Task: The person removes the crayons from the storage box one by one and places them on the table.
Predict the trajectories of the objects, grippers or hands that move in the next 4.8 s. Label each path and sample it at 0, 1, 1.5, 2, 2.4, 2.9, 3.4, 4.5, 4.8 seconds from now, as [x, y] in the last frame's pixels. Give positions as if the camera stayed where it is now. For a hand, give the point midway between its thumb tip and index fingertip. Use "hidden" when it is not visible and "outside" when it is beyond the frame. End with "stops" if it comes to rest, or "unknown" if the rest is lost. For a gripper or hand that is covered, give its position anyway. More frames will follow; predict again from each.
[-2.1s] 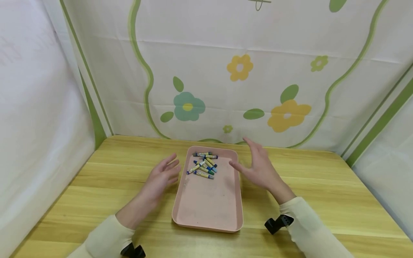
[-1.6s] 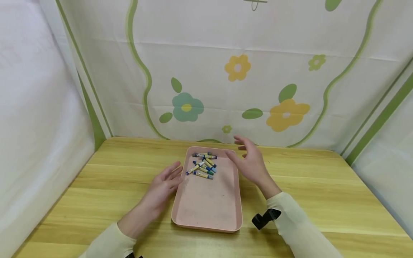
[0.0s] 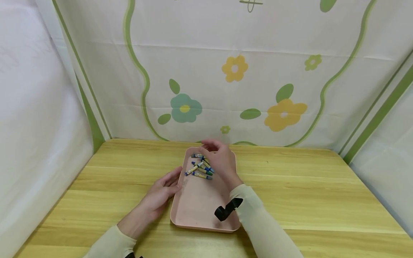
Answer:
dark blue crayon with yellow wrapper: [193, 169] [193, 169] [193, 169] [193, 169] [193, 169] [192, 169] [192, 166] [194, 156] [195, 154]
right hand: [199, 146] [191, 151] [191, 161] [192, 165] [192, 167] [192, 169] [192, 164] [195, 154] [196, 152]

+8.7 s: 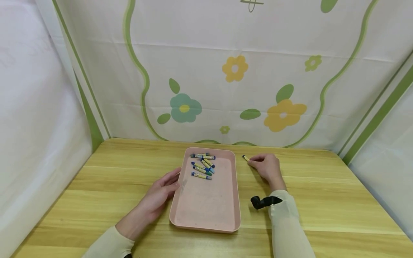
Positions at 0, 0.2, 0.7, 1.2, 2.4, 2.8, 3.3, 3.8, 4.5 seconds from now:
right hand: [250, 161] [250, 162] [250, 158] [243, 147] [215, 141] [205, 145] [198, 147] [196, 152] [195, 169]

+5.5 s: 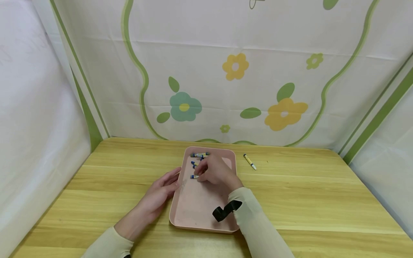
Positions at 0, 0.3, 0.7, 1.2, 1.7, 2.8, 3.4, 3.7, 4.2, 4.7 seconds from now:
blue crayon with yellow wrapper: [198, 178] [197, 174] [196, 169] [195, 164] [195, 161] [208, 154] [224, 149] [232, 148] [245, 147] [250, 151]
right hand: [195, 179] [193, 176] [193, 170] [192, 165] [193, 161] [206, 153] [223, 149] [231, 147] [245, 146] [250, 150]

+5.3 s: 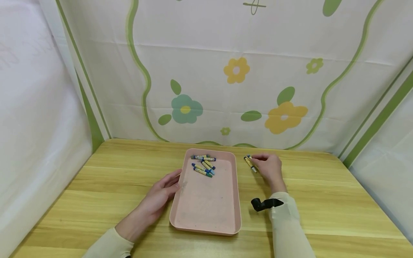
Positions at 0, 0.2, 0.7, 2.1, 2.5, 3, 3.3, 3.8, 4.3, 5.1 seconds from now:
right hand: [252, 158] [252, 159] [252, 159] [252, 156] [250, 151] [242, 145] [238, 144] [233, 142] [223, 142] [207, 150]

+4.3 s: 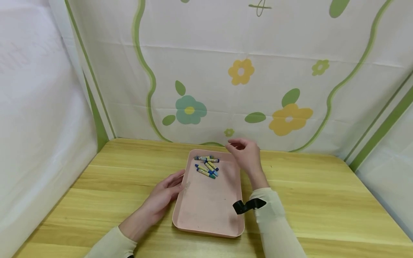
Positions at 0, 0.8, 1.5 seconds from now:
right hand: [227, 143] [211, 150] [208, 155]

